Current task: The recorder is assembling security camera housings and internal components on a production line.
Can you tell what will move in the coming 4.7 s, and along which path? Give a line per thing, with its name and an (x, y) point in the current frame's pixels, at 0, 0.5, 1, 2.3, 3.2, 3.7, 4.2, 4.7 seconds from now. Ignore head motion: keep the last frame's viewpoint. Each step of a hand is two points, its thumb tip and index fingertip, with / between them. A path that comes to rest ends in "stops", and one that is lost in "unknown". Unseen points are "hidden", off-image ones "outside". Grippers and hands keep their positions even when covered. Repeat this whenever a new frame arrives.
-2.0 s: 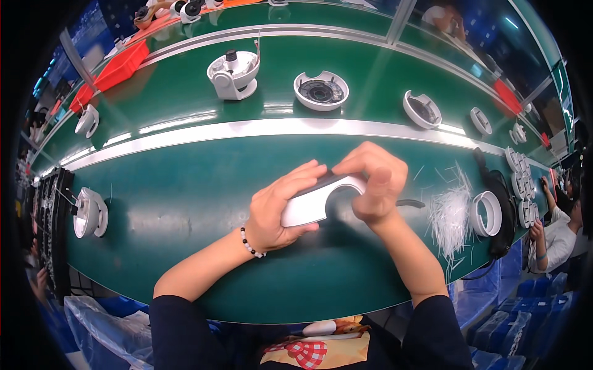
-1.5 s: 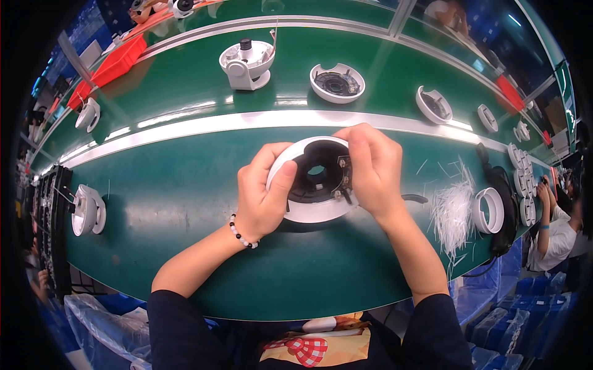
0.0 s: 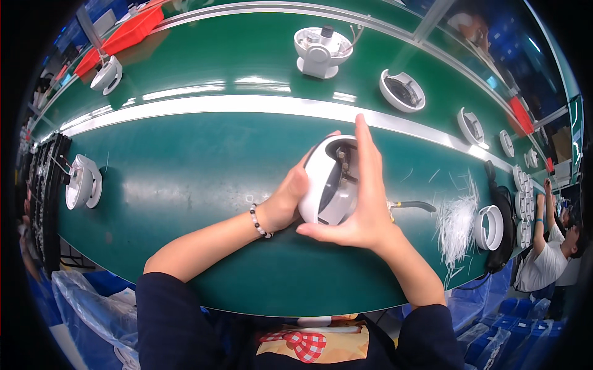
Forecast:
white camera cover with black insert: (331, 180) (289, 166) (257, 141) (239, 173) (227, 161) (192, 74) (190, 100) (175, 101)
left hand: (296, 165)/(342, 141) (241, 127)/(316, 137) (241, 157)/(273, 109) (227, 178)/(237, 151) (205, 132)/(227, 139) (191, 62)/(200, 71) (183, 76)/(201, 89) (160, 93)/(182, 70)
right hand: (303, 226)/(367, 121) (266, 209)/(319, 104) (235, 190)/(315, 103) (267, 138)/(269, 152) (256, 116)/(269, 132) (229, 208)/(280, 151) (230, 95)/(227, 105) (245, 52)/(243, 86)

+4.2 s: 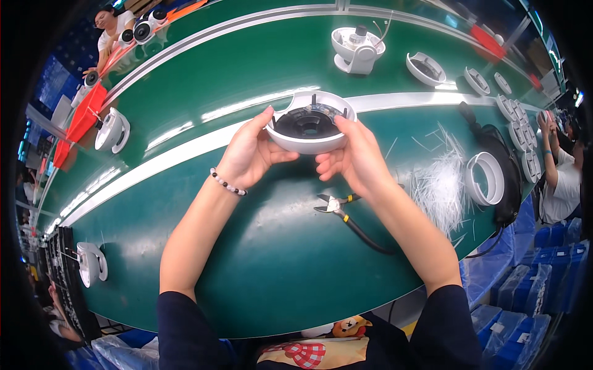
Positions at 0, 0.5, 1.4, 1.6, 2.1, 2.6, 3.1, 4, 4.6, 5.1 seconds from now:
white camera cover with black insert: (310, 123) (292, 128) (157, 75) (132, 92) stops
white camera body with lens and wires: (357, 49) (357, 49) (342, 35) (325, 23) (139, 206) (126, 216) (131, 215) (132, 214) (114, 219) (95, 224)
black and yellow cutting pliers: (348, 209) (348, 209) (348, 209) (348, 209) (308, 218) (277, 225) (194, 153) (208, 171) (233, 137) (294, 152)
left hand: (268, 105)/(289, 117) (259, 125)/(264, 100) (151, 83)/(160, 86) (132, 85)/(122, 82) (122, 193)/(137, 178) (109, 204)/(104, 201) (113, 202)/(107, 199) (112, 200)/(110, 196) (116, 213)/(113, 206) (91, 149)/(90, 133)
right hand: (342, 113)/(327, 125) (333, 72)/(327, 105) (341, 49)/(357, 34) (332, 52)/(345, 33) (169, 232)/(138, 200) (261, 273)/(247, 211) (152, 188)/(119, 147) (167, 204)/(145, 169) (157, 206)/(134, 144) (123, 261)/(101, 148)

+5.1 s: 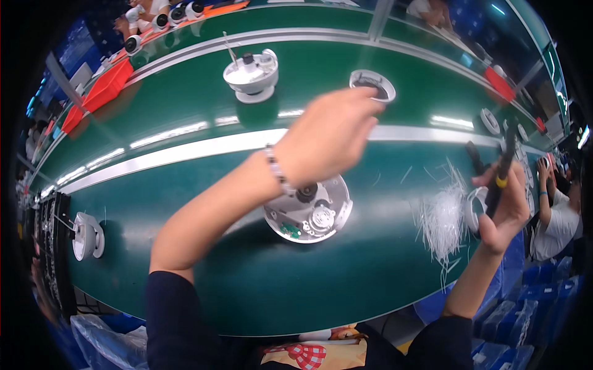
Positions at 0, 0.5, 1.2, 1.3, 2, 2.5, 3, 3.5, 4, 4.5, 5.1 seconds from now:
white camera body with lens and wires: (308, 205) (288, 192) (186, 109) stops
white camera body with lens and wires: (251, 76) (251, 76) (251, 76) (274, 84) (288, 234) (263, 249) (243, 247) (161, 282) (212, 235) (120, 105) (133, 106)
black and yellow cutting pliers: (501, 178) (417, 184) (362, 224) (352, 227) (368, 218) (315, 229) (285, 232) (459, 364) (292, 274) (216, 256) (193, 256)
left hand: (360, 116)/(370, 100) (260, 176)/(272, 175) (237, 97)/(203, 77) (272, 86)/(256, 91) (266, 224)/(271, 199) (261, 222)/(259, 216) (235, 221)/(231, 218) (209, 240)/(212, 243) (177, 220)/(198, 211) (111, 113)/(118, 107) (103, 120)/(123, 117)
right hand: (482, 219)/(503, 159) (418, 219)/(420, 171) (362, 250)/(363, 214) (357, 251)/(356, 217) (384, 248)/(377, 207) (339, 263)/(325, 228) (306, 267)/(297, 238) outside/(491, 315) (274, 303)/(302, 268) (219, 288)/(217, 252) (327, 260)/(354, 245)

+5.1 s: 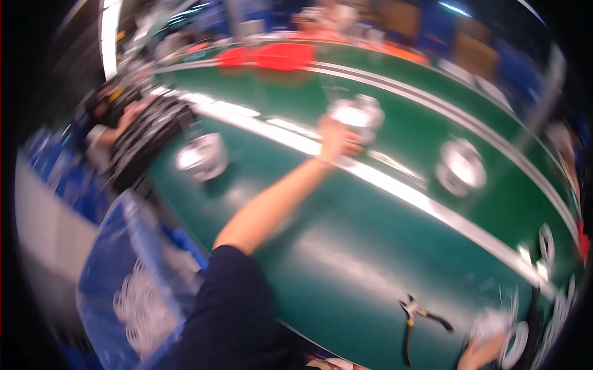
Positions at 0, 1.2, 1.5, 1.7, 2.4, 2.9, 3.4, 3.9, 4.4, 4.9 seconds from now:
white camera body with lens and wires: (355, 120) (400, 175) stops
white plastic housing ring: (514, 345) (514, 345) (514, 345) (514, 345) (484, 347) outside (379, 308) (298, 239) (283, 238) (283, 238)
stack of white housing rings: hidden (163, 330) (206, 346) (256, 356) (518, 279) (502, 282) (488, 285) stops
stack of white housing rings: hidden (130, 290) (130, 290) (130, 290) (130, 290) (130, 290) (130, 290) (130, 290) (155, 290) (227, 329)
left hand: (342, 114)/(352, 126) (185, 336)/(179, 332) (166, 285)/(174, 276) (221, 251)/(240, 220) (516, 259)/(515, 262) (496, 271)/(494, 269) (457, 229)/(447, 235) (122, 276)/(123, 275) (173, 303)/(165, 300) (234, 254)/(249, 241)
right hand: (475, 334)/(499, 326) (372, 309)/(374, 284) (343, 309)/(346, 290) (357, 322)/(366, 308) (468, 363)/(472, 362) outside (371, 338)/(370, 331) (315, 263)/(301, 253) (330, 278)/(312, 254) (306, 301)/(302, 284)

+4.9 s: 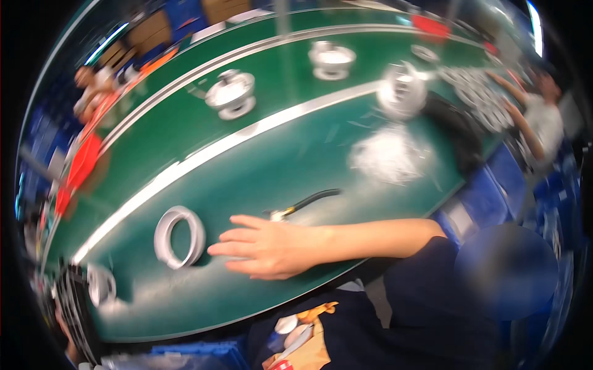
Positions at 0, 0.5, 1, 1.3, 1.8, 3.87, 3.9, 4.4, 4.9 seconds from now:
stack of white housing rings: (256, 353) (437, 137) (438, 134) (443, 143) stops
stack of white housing rings: outside outside outside outside outside (370, 112) (370, 110) stops
left hand: (159, 302)/(162, 276) (408, 108)/(429, 121) (425, 131)/(416, 127) (365, 124)/(360, 104) outside (350, 100)/(358, 107) (350, 101)/(356, 107) (343, 108)/(333, 103) outside
right hand: (257, 274)/(231, 264) (460, 185)/(450, 149) (446, 152)/(469, 160) (449, 161)/(481, 161) (327, 266)/(367, 212) (344, 227)/(372, 192) (343, 227)/(372, 192) (357, 221)/(380, 187) (349, 211)/(380, 179)

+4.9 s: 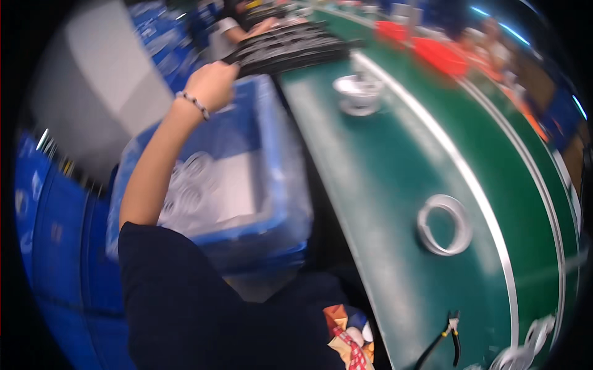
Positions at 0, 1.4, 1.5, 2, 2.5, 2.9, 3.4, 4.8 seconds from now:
stack of white housing rings: hidden (537, 276) (530, 306) (513, 325) (515, 325) stops
left hand: (225, 96)/(225, 87) (542, 264)/(540, 252) (536, 285)/(533, 282) (506, 321)/(510, 310) (506, 318)/(507, 312) (425, 332)/(448, 328) (499, 224)/(504, 170) (482, 265)/(510, 217)
right hand: outside (420, 366)/(440, 369) (423, 363)/(443, 366) (432, 362)/(452, 363) (448, 335)/(465, 323) (406, 323)/(418, 302) (404, 313)/(414, 299) unknown

